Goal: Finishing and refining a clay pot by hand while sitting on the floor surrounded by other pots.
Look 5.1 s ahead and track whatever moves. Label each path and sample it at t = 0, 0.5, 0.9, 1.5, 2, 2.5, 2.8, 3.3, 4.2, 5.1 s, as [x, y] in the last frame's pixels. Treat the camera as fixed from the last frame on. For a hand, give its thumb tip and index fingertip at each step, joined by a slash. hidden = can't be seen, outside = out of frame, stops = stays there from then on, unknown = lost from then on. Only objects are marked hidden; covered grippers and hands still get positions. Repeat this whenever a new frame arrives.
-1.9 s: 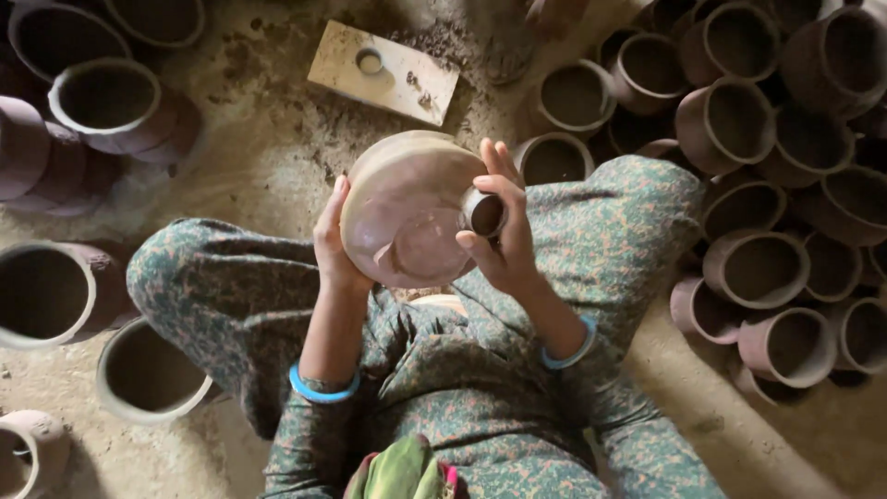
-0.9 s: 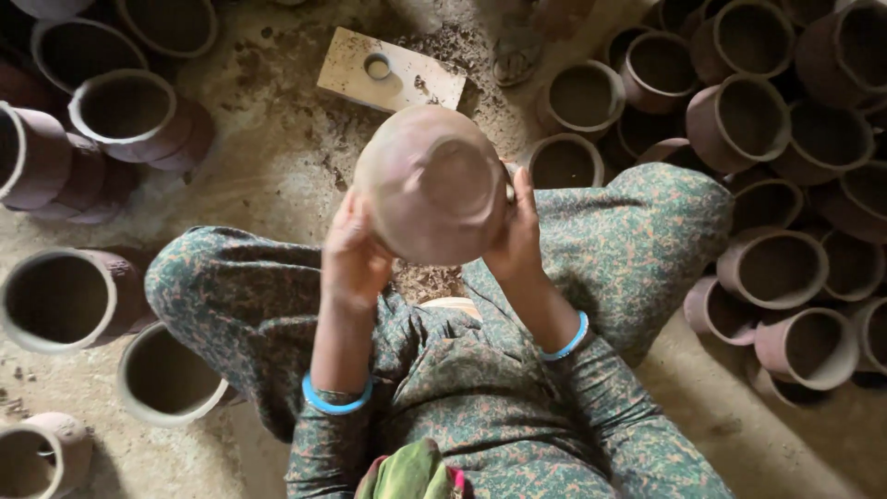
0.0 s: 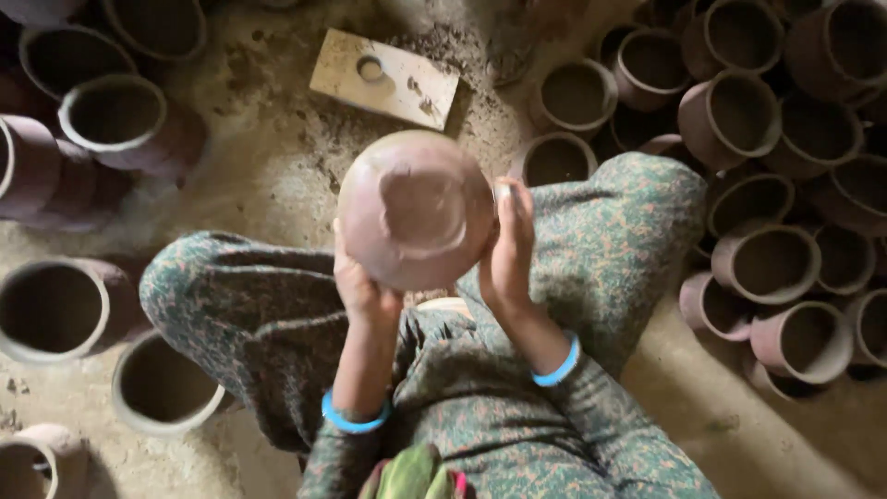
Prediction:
clay pot: [416, 209] [457, 212] [451, 239] [456, 228] [456, 251] [450, 263] [452, 245] [447, 252] [442, 268] [459, 246]
metal ring scraper: [500, 195] [553, 218] [510, 233] [535, 216] [514, 257] [496, 245] [520, 274] [496, 263] [474, 276] [542, 272]
left hand: [340, 229]/[363, 202] [389, 144]/[430, 150] [401, 169]/[449, 179] [398, 166]/[437, 171] [412, 180]/[442, 195] [416, 183]/[447, 194] [395, 177]/[426, 185] [401, 178]/[440, 185] [408, 185]/[438, 202] [412, 174]/[441, 184]
right hand: [514, 197]/[501, 184] [530, 242]/[555, 179] [486, 260]/[500, 194] [501, 252]/[514, 199] [489, 288]/[490, 230] [483, 291]/[465, 242] [495, 298]/[521, 247] [473, 291]/[476, 240] [463, 310]/[440, 263] [518, 298]/[536, 245]

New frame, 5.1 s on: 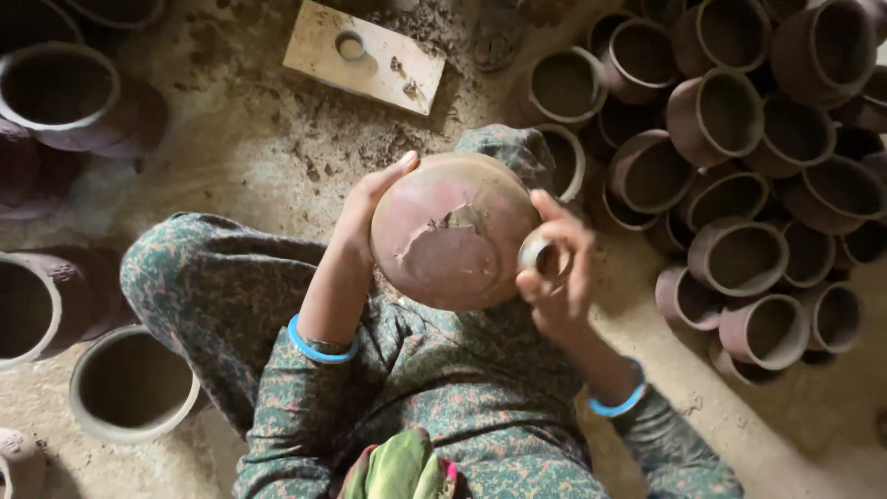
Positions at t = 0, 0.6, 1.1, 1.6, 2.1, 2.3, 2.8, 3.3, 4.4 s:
metal ring scraper: [543, 258] [483, 240] [506, 216] [514, 236] [488, 230] [527, 234] [498, 223] [498, 209] [537, 240]
right hand: [520, 283]/[537, 231] [463, 267]/[462, 210] [478, 250]/[480, 201] [490, 249]/[508, 200] [469, 258]/[465, 208] [498, 256]/[509, 209] [477, 246]/[479, 195] [470, 230]/[481, 182] [509, 250]/[535, 206]

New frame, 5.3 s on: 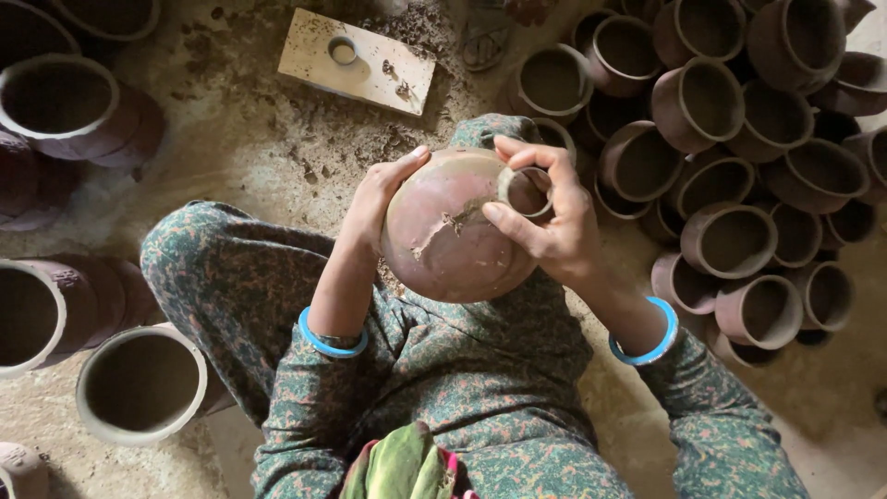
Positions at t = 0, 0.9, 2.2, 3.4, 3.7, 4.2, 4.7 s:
clay pot: [460, 226] [462, 227] [453, 251] [448, 184] [450, 192] [463, 198] [472, 188]
metal ring scraper: [527, 191] [530, 187] [444, 258] [546, 216] [530, 211] [470, 234] [566, 224]
left hand: [418, 150]/[441, 171] [419, 151]/[441, 172] [437, 152]/[458, 168] [373, 165]/[395, 149] [372, 149]/[405, 141] [407, 157]/[424, 137] [397, 124]/[429, 124]
right hand: [492, 210]/[515, 162] [497, 216]/[508, 170] [446, 295]/[421, 251] [518, 229]/[552, 185] [497, 218]/[535, 174] [434, 246]/[448, 187] [533, 238]/[564, 198]

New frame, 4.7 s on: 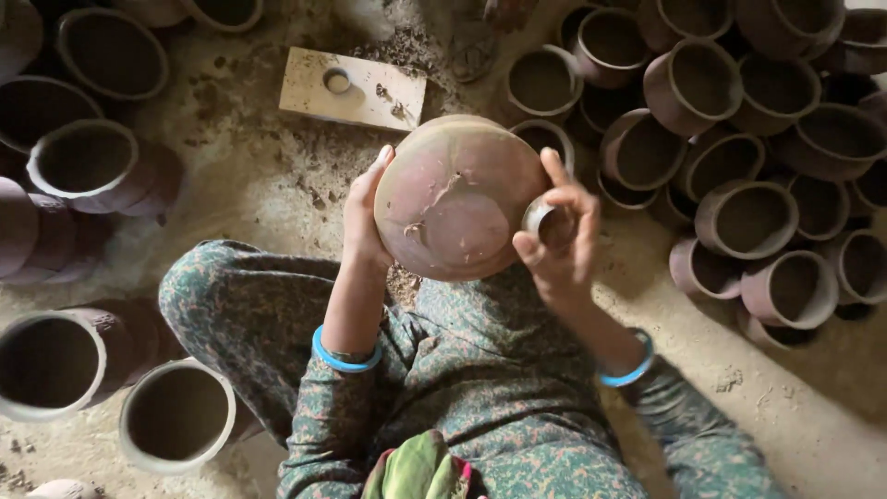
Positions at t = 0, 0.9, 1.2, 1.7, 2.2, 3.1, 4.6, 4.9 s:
clay pot: [460, 198] [460, 208] [466, 202] [447, 211] [457, 205] [462, 207] [467, 201] [470, 197]
metal ring scraper: [549, 222] [475, 212] [560, 205] [478, 202] [525, 180] [524, 173] [558, 170] [549, 194]
left hand: [380, 149]/[411, 144] [401, 148]/[430, 148] [394, 147]/[423, 153] [391, 151]/[420, 157] [386, 155]/[411, 162] [395, 155]/[422, 164] [395, 143]/[419, 154] [400, 137]/[424, 152]
right hand: [518, 239]/[544, 197] [451, 237]/[444, 191] [529, 219]/[547, 177] [454, 220]/[457, 174] [499, 198]/[508, 149] [479, 201]/[513, 143] [529, 195]/[548, 145] [522, 215]/[548, 158]

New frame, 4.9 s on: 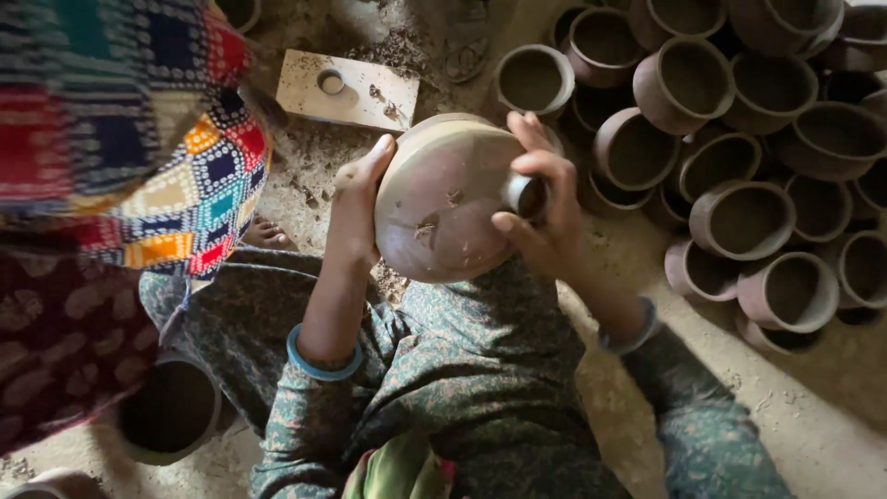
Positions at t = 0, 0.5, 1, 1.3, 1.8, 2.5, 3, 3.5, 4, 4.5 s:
clay pot: [453, 198] [476, 193] [441, 200] [430, 206] [426, 208] [447, 229] [438, 202] [434, 221] [436, 206] [432, 223]
metal ring scraper: [525, 194] [528, 165] [496, 223] [512, 219] [480, 219] [428, 222] [517, 213] [451, 214] [525, 211] [427, 225]
left hand: [383, 140]/[407, 155] [390, 171]/[417, 165] [353, 185]/[389, 169] [349, 161]/[382, 158] [373, 147]/[411, 154] [397, 158]/[424, 163] [373, 143]/[404, 147] [383, 146]/[411, 156] [365, 148]/[393, 148] [381, 160]/[409, 169]
right hand: [499, 215]/[524, 159] [486, 213]/[504, 149] [467, 246]/[483, 181] [476, 240]/[506, 188] [457, 253]/[458, 187] [416, 257]/[392, 209] [491, 230]/[518, 179] [436, 244]/[423, 184] [499, 235]/[515, 185] [399, 242]/[398, 189]

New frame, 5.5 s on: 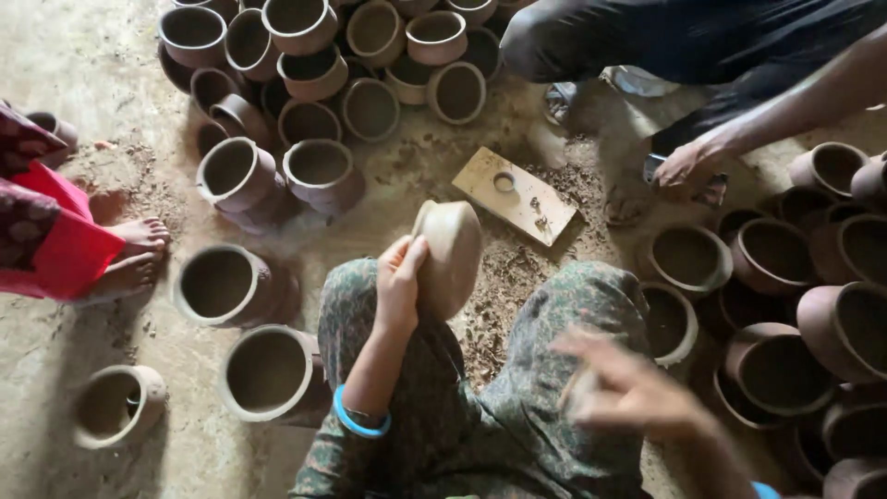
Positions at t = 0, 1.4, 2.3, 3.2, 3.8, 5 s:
clay pot: [448, 256] [450, 254] [465, 258] [468, 251] [465, 249] [443, 247]
metal ring scraper: [578, 392] [481, 192] hidden hidden hidden [479, 247]
left hand: [421, 237]/[431, 247] [429, 229]/[438, 244] [453, 254]/[455, 246] [476, 257]/[467, 240] [477, 271]/[463, 231] [459, 247]/[443, 232]
right hand: [585, 408]/[571, 356] [470, 210]/[488, 161] [495, 227]/[483, 222] [501, 230]/[476, 218] [497, 226]/[471, 217] [471, 253]/[478, 228]

